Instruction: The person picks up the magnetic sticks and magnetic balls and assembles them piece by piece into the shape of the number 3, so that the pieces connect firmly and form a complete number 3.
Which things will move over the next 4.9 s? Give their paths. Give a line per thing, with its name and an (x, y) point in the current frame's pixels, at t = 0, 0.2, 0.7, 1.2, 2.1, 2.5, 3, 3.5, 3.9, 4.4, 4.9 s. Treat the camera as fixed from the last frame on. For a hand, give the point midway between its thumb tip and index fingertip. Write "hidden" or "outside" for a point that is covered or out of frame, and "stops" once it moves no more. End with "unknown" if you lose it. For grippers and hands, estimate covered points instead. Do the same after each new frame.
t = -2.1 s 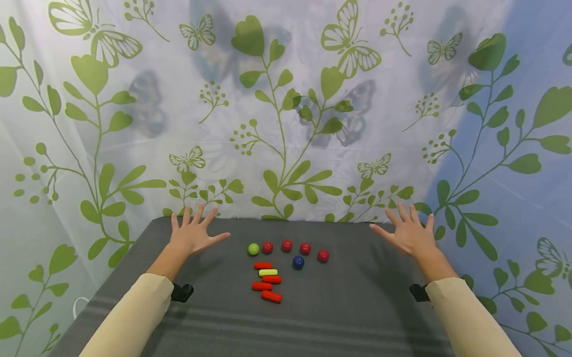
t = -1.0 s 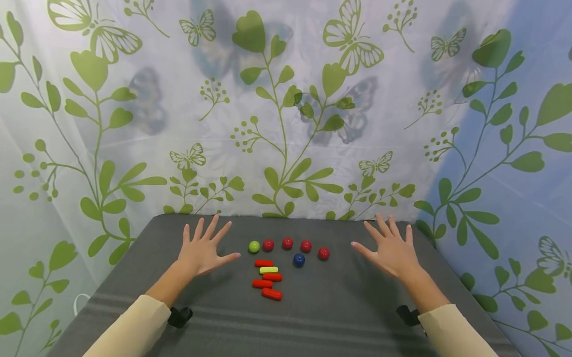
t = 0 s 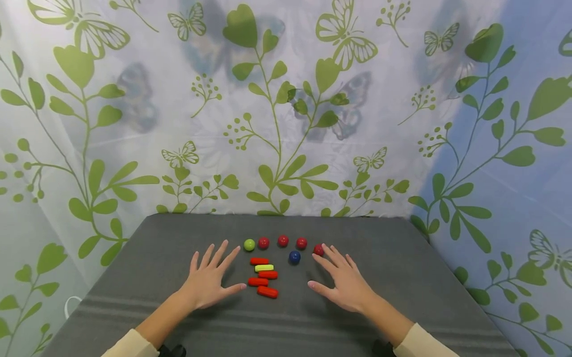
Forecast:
red magnetic stick: (267, 292) (267, 292) (267, 292) (267, 292) (267, 292) (267, 291) (267, 291) (267, 295) (266, 302) (265, 307) (264, 308)
left hand: (245, 267) (247, 270) (249, 273) (251, 285) (254, 293) (254, 293) (255, 295) (257, 297) (259, 302) (263, 308) (265, 311)
right hand: (316, 269) (311, 273) (297, 280) (288, 291) (276, 295) (275, 296) (276, 296) (276, 301) (276, 307) (275, 312) (274, 313)

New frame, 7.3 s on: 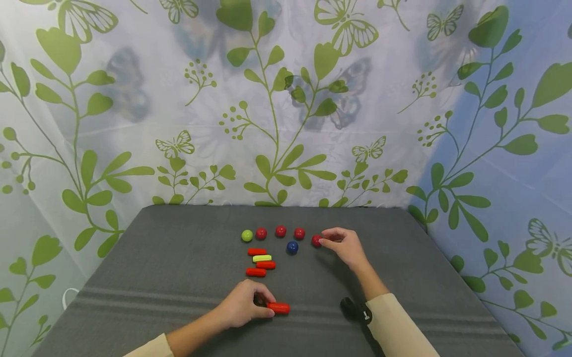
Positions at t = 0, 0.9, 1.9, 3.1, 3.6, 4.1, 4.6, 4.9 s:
red magnetic ball: (317, 240) (318, 240) (317, 240) (316, 257) (312, 277) (308, 304) (302, 312) (302, 312)
right hand: (325, 239) (321, 239) (321, 240) (320, 258) (316, 279) (312, 306) (306, 315) (304, 313)

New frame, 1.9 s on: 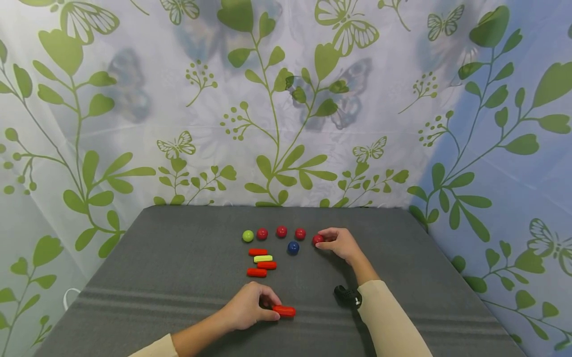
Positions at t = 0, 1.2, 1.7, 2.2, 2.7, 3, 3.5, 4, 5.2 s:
red magnetic ball: (318, 240) (317, 257) (313, 277) (309, 304) (303, 312) stops
left hand: (284, 316) (283, 316) (283, 316) (283, 315) (285, 316) (285, 316) (276, 293) (255, 242) (253, 236)
right hand: (322, 241) (321, 258) (317, 279) (313, 306) (307, 315) stops

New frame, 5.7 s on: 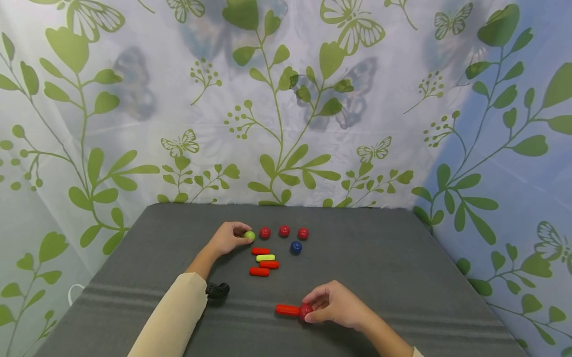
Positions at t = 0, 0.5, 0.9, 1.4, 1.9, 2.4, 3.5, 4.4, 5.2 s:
lime green magnetic ball: (249, 236) (249, 246) (254, 256) (258, 275) (264, 294) (266, 301) stops
left hand: (254, 237) (254, 246) (260, 257) (264, 277) (270, 298) (271, 306) (284, 311) stops
right hand: (308, 313) (308, 313) (308, 312) (308, 313) (308, 313) (308, 312) (307, 313) (305, 306) (286, 271)

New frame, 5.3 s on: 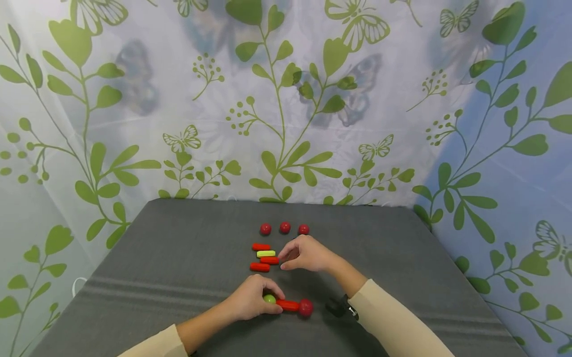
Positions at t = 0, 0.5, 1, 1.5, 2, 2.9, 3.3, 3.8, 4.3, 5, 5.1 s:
red magnetic stick: (259, 267) (259, 267) (259, 267) (259, 267) (261, 266) (261, 267) (266, 268) (278, 270) (285, 271) (296, 269) (298, 269)
right hand: (284, 265) (272, 267) (268, 267) (265, 268) (265, 268) (265, 270) (271, 270) (282, 270) (289, 272) (299, 268) (301, 268)

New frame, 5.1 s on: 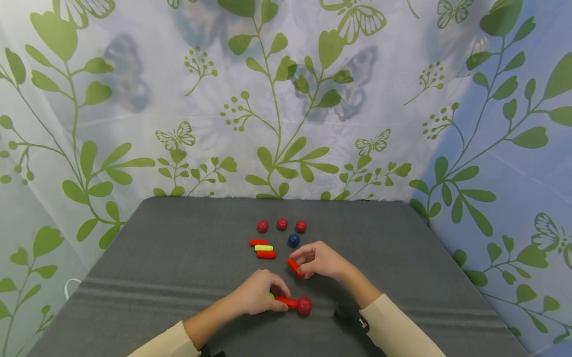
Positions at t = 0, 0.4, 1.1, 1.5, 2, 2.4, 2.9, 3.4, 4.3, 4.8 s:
red magnetic stick: (295, 267) (300, 270) (305, 274) (306, 276) (306, 280) stops
left hand: (293, 306) (297, 307) (300, 306) (300, 307) (300, 307) (301, 307) (301, 307) (301, 308) (304, 306) (307, 305)
right hand: (299, 266) (305, 268) (309, 271) (310, 273) (310, 277) (308, 279) stops

